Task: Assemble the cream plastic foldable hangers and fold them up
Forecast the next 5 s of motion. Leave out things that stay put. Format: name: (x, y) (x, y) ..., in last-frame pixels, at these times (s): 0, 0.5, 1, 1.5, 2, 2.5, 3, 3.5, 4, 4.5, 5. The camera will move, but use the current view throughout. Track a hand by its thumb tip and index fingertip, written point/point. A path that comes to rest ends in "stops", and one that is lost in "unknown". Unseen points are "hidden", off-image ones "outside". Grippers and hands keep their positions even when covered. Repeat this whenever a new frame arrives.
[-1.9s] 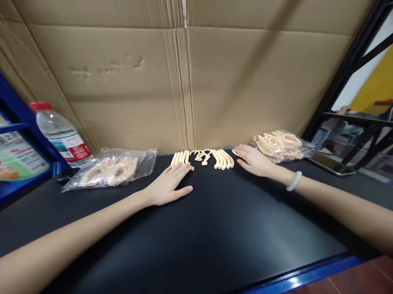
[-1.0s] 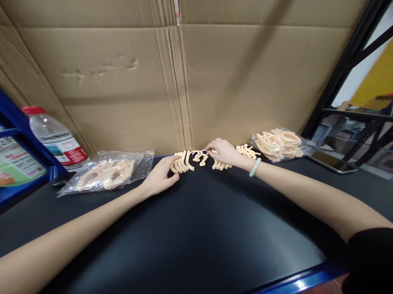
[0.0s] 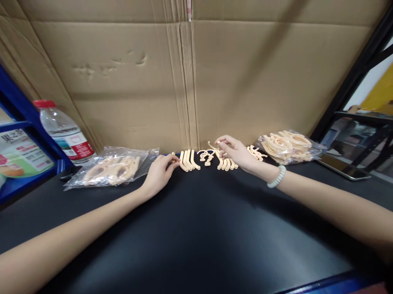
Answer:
cream plastic hanger arm: (174, 158) (210, 150) (202, 155) (181, 178) (186, 176) (187, 181) (187, 176) (191, 168) (187, 165) (183, 164) (182, 165)
cream plastic hanger hook: (213, 147) (221, 163) (218, 164) (220, 160) (217, 165) (214, 162) (215, 162) (215, 160) (204, 160) (213, 158) (213, 159)
cream plastic hanger arm: (220, 162) (220, 162) (220, 162) (220, 162) (220, 162) (220, 162) (220, 162) (220, 162) (219, 154) (223, 147) (216, 155)
left hand: (178, 162)/(180, 163) (207, 178)/(212, 177) (205, 176)/(197, 162) (208, 179)/(202, 180) (210, 184)/(205, 184) (212, 186)/(203, 187) (213, 188)/(203, 188) (212, 182)/(204, 178) (210, 176)/(200, 173) (208, 176)/(203, 175) (209, 180)/(204, 177)
right hand: (218, 143)/(216, 145) (213, 168)/(215, 166) (216, 169)/(219, 168) (214, 173)/(218, 172) (211, 174)/(213, 178) (210, 175)/(215, 179) (209, 179)/(215, 179) (209, 178)/(215, 180) (221, 167)/(217, 163) (230, 153)/(226, 151) (222, 169)/(223, 158)

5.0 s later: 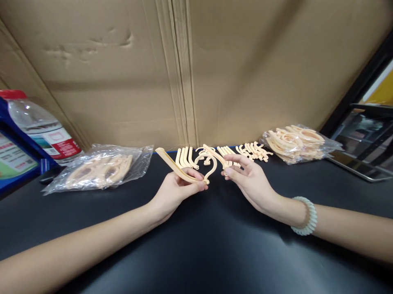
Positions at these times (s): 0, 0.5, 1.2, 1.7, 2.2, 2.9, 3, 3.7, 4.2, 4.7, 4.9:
cream plastic hanger arm: (175, 167) (181, 168) (182, 169) (184, 169) (185, 168) (188, 178) (189, 192) (195, 186) (192, 180) stops
cream plastic hanger hook: (213, 160) (204, 169) (201, 174) (205, 168) (207, 165) (213, 157) (210, 170) (211, 168) (212, 162) stops
cream plastic hanger arm: (216, 155) (229, 161) (227, 165) (228, 171) (224, 166) (239, 176) (238, 184) (237, 179) (236, 175) stops
left hand: (208, 185)/(202, 181) (208, 187)/(198, 177) (210, 190)/(196, 179) (212, 192)/(198, 181) (212, 194)/(200, 183) (184, 162)/(180, 172) (178, 162)/(172, 170) (190, 186)/(196, 188) (187, 187)/(193, 178) (177, 179)/(184, 175) (177, 177)/(183, 174)
right hand: (223, 171)/(225, 158) (216, 183)/(217, 174) (214, 187)/(214, 179) (213, 191)/(214, 184) (211, 189)/(217, 185) (243, 181)/(244, 175) (243, 187)/(242, 181) (240, 180)/(240, 180) (242, 177)/(237, 176) (250, 174)/(243, 174) (251, 174)/(243, 174)

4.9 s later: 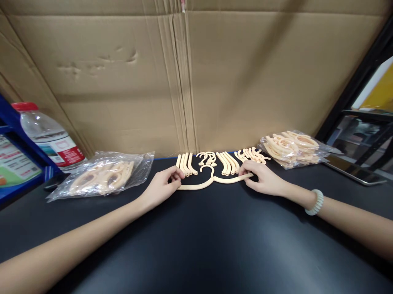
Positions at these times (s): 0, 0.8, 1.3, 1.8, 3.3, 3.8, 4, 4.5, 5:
cream plastic hanger arm: (193, 187) (205, 185) stops
cream plastic hanger arm: (234, 180) (233, 180) (245, 177) stops
cream plastic hanger arm: (179, 161) (179, 161) (178, 164) (174, 164) (183, 186) (185, 197) (186, 195) (187, 192) (189, 193)
cream plastic hanger hook: (203, 156) (203, 156) (203, 156) (202, 158) (225, 177) (221, 172) stops
left hand: (178, 183)/(184, 180) (176, 173)/(178, 170) (175, 174)/(182, 170) (176, 175)/(181, 175) (206, 192)/(194, 193) (206, 196)/(197, 205) (207, 198)/(198, 206) (209, 198)/(198, 203) (212, 202)/(201, 206)
right hand: (249, 180)/(242, 179) (249, 181)/(241, 177) (234, 165)/(232, 166) (199, 163)/(198, 164) (216, 188)/(221, 184) (215, 191)/(216, 192) (214, 191)/(217, 193) (214, 193)/(218, 194) (213, 196)/(219, 194)

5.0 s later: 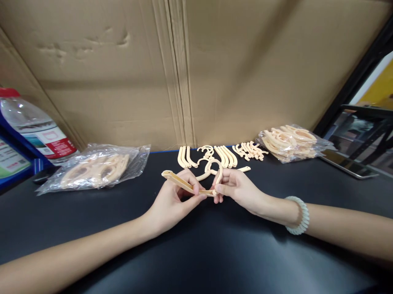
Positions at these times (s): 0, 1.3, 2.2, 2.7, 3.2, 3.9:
cream plastic hanger arm: (184, 185) (178, 172) (176, 171) (175, 172) (181, 172) (170, 174)
cream plastic hanger hook: (219, 166) (208, 160) (207, 161) (192, 172) (198, 172) (198, 157)
cream plastic hanger arm: (220, 154) (218, 152) (219, 140) (213, 159) (216, 165) (229, 170)
left hand: (209, 194)/(198, 198) (206, 187)/(192, 177) (206, 186)/(191, 177) (209, 188)/(195, 179) (209, 193)/(195, 183) (204, 184)/(188, 185)
right hand: (210, 189)/(216, 187) (219, 166)/(216, 165) (228, 151)/(230, 139) (208, 181)/(208, 172) (208, 187)/(209, 180) (222, 182)/(226, 173)

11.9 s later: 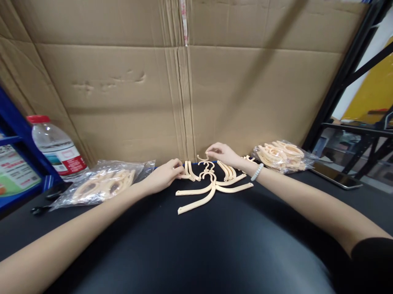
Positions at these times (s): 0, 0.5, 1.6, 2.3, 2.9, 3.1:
cream plastic hanger arm: (183, 169) (205, 173) (192, 192) (196, 197) (188, 199) (186, 195)
cream plastic hanger hook: (203, 158) (221, 160) (221, 171) (225, 179) (223, 178) (218, 181)
left hand: (181, 173)/(184, 176) (208, 193)/(207, 196) (201, 194)/(200, 192) (207, 204)/(208, 199) (213, 202)/(205, 193) (215, 204)/(204, 200)
right hand: (208, 155)/(208, 156) (223, 172)/(223, 170) (218, 187)/(217, 191) (216, 195)/(223, 198) (217, 197)/(219, 199) (216, 196)/(211, 187)

